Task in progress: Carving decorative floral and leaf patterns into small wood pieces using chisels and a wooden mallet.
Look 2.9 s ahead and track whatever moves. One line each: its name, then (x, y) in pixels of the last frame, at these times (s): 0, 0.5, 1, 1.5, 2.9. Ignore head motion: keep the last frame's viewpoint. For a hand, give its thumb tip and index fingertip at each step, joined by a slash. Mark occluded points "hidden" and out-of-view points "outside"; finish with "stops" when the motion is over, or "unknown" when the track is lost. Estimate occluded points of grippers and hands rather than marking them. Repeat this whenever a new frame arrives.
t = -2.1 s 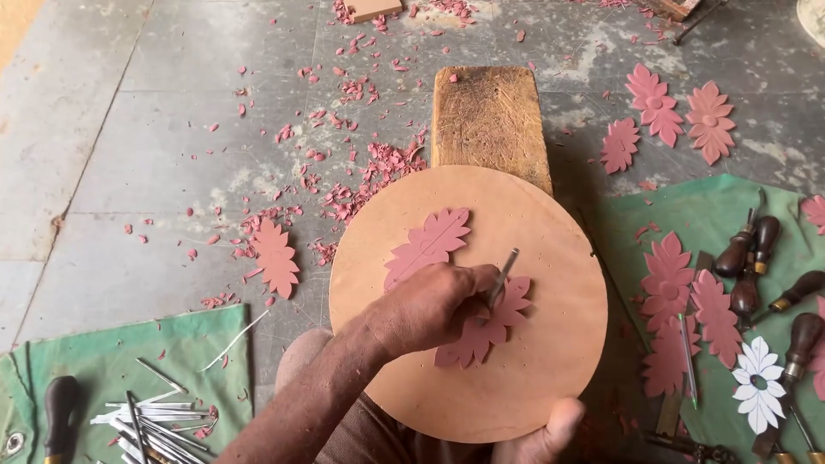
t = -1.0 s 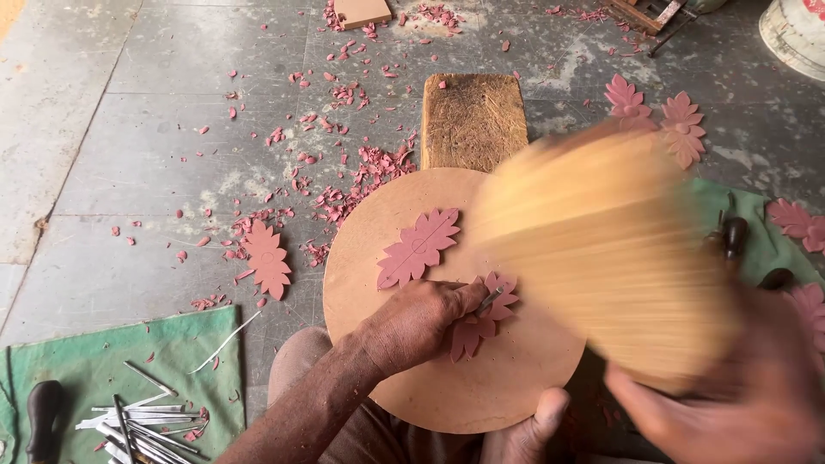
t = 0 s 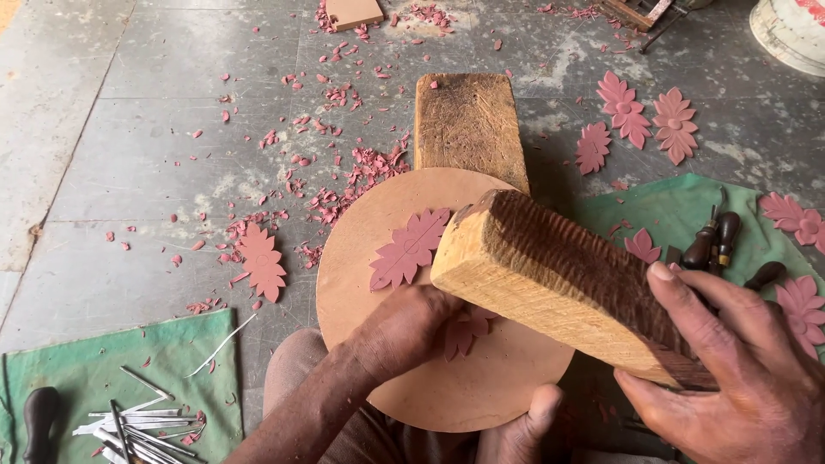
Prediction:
wooden mallet: (574, 286) (589, 257) (573, 287) (578, 259) (563, 251)
left hand: (457, 327)/(481, 311) (462, 336)/(472, 307) (461, 338)/(473, 302) (470, 339)/(462, 320) (447, 345)/(454, 324)
right hand: (624, 375)/(654, 274) (620, 363)/(688, 258) (624, 370)/(657, 269) (610, 360)/(654, 260) (612, 343)/(688, 259)

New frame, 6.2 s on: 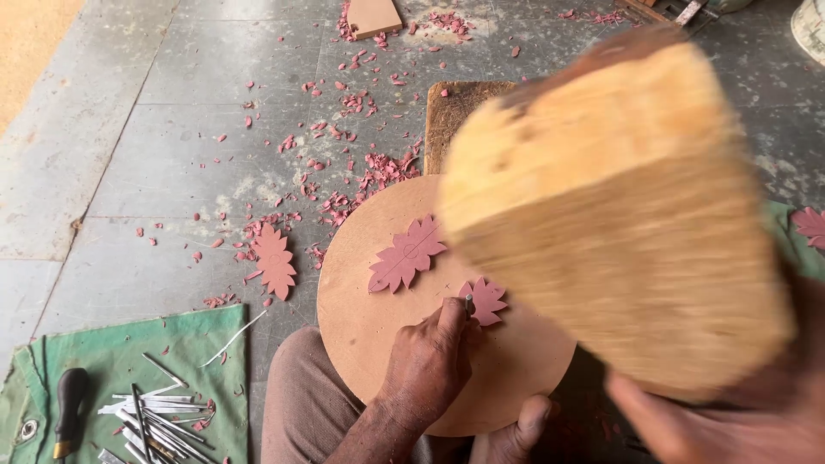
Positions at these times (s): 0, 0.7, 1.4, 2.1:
thin metal chisel: (468, 307) (439, 316) stops
wooden mallet: (625, 219) (548, 292) (547, 282) (554, 299)
right hand: (643, 362)/(669, 262) (626, 390)/(643, 276) (624, 375)/(656, 261) (622, 375)/(623, 277)

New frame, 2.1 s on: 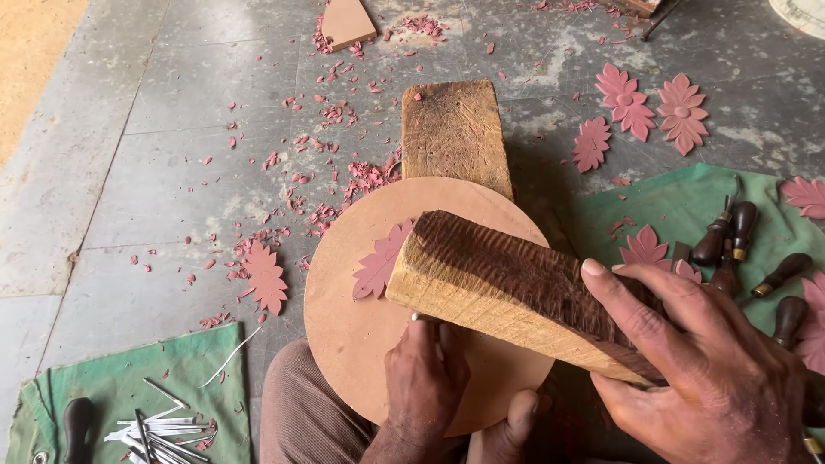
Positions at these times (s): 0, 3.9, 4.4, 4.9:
thin metal chisel: (423, 318) (360, 282) (401, 272) (429, 277)
wooden mallet: (528, 294) hidden hidden (612, 207)
left hand: (451, 331)/(445, 324) (374, 285)/(373, 283) (420, 291)/(408, 281) (432, 295)/(423, 288)

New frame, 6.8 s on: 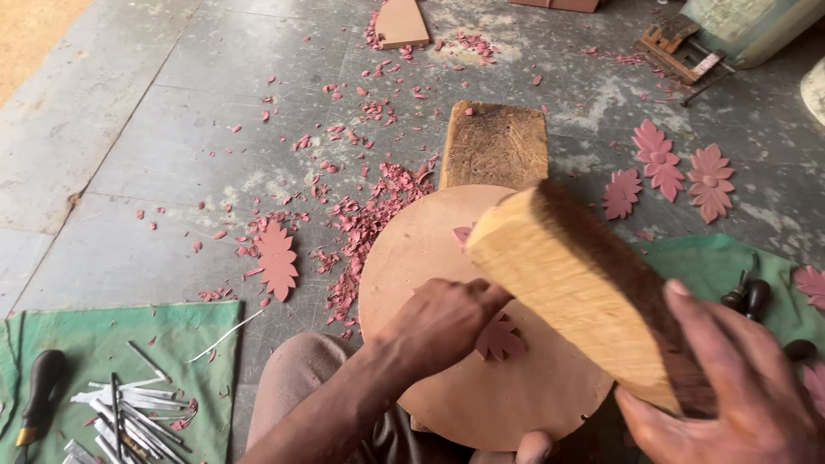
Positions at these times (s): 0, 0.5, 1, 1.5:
thin metal chisel: hidden hidden (491, 273) (517, 283)
wooden mallet: (593, 296) (606, 293) (675, 208) (592, 270)
left hand: (474, 314)/(492, 288) (467, 295)/(469, 280) (461, 307)/(477, 284) (475, 302)/(503, 280)
right hand: (632, 386)/(618, 357) (635, 393)/(702, 290) (620, 363)/(644, 282) (623, 368)/(675, 265)

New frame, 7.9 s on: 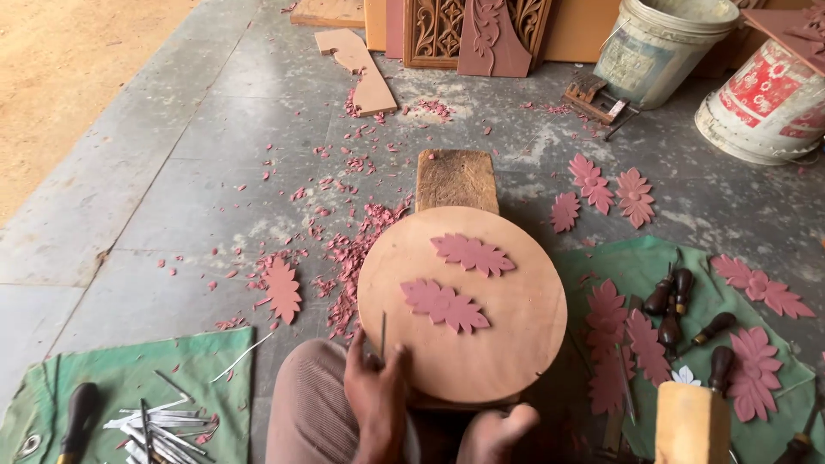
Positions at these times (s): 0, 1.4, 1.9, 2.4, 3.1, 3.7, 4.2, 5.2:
thin metal chisel: (383, 338) (420, 325) (432, 321) (432, 320) hidden hidden (433, 318) (452, 325)
wooden mallet: hidden hidden hidden (670, 449) (490, 278) (520, 291) (537, 285) (547, 297)
round wooden board with two pink leaf carvings attached: (462, 304) (415, 352) stops
left hand: (397, 345)/(363, 330) (436, 332)/(428, 320) (450, 328)/(442, 324) (450, 329)/(443, 326) (464, 336)/(457, 329) (466, 341)/(460, 329) (447, 333)/(443, 327) (444, 333)/(449, 314)

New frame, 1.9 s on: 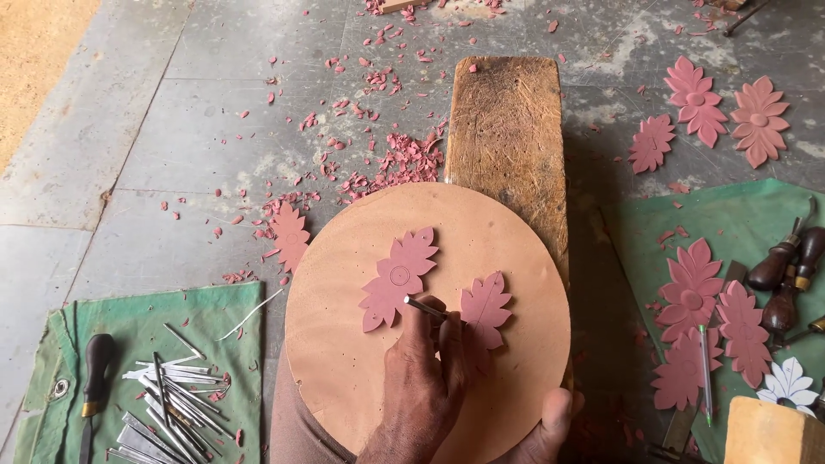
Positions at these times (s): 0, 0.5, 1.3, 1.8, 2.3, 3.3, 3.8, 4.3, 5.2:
thin metal chisel: (432, 311) (431, 309) hidden hidden (435, 304) (460, 311) (480, 292) (479, 270) (493, 289)
wooden mallet: hidden (728, 424) (503, 289) (552, 298) (580, 302) (594, 312) (553, 244) (599, 292) (573, 269)
left hand: (455, 321)/(444, 316) (455, 321)/(445, 317) (474, 330)/(465, 320) (478, 332)/(472, 316) (453, 324)/(448, 315) (450, 320)/(457, 297) (465, 328)/(468, 307) (457, 306)/(481, 286) (469, 312)/(483, 280)

